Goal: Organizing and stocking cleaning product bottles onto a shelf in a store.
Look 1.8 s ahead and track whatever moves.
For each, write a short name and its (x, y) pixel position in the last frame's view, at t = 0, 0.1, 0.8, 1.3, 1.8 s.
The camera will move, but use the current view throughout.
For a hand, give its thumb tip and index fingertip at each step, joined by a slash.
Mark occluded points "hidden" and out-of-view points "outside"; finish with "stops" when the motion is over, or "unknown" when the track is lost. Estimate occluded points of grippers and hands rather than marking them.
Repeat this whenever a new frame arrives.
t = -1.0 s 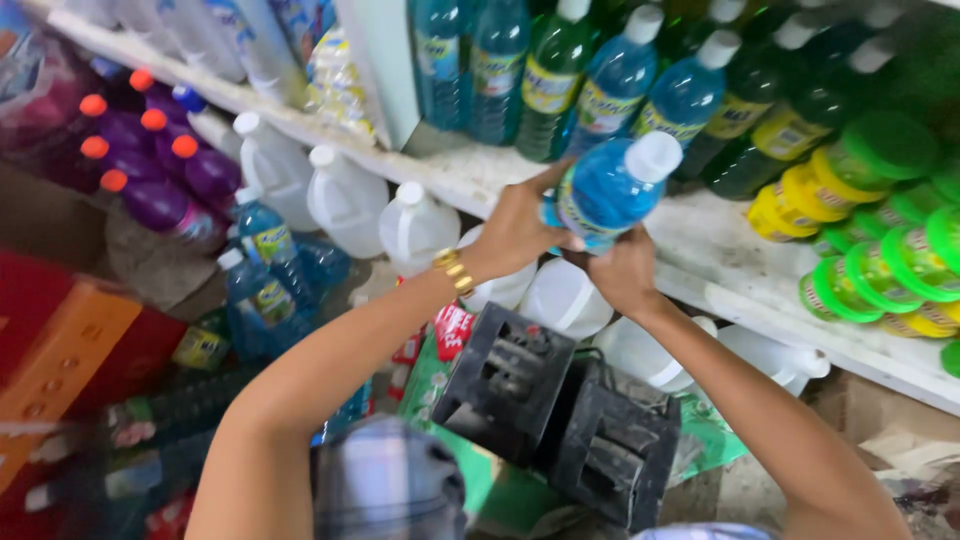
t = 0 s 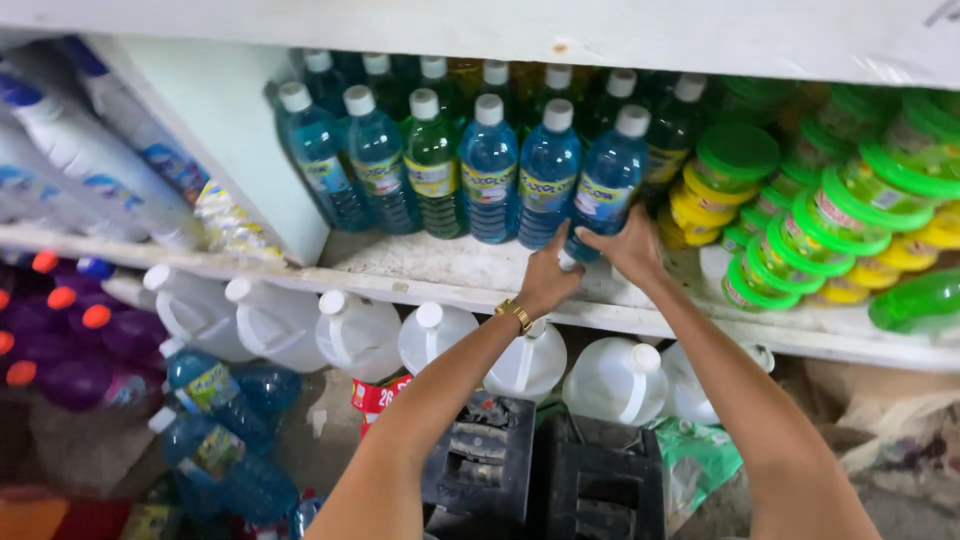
left hand: (580, 270)/(566, 218) (579, 272)/(565, 220) (582, 283)/(562, 231) (580, 285)/(565, 235) (581, 291)/(564, 238)
right hand: (580, 234)/(618, 206) (580, 236)/(619, 210) (581, 249)/(615, 242) (580, 240)/(615, 234) (581, 235)/(615, 230)

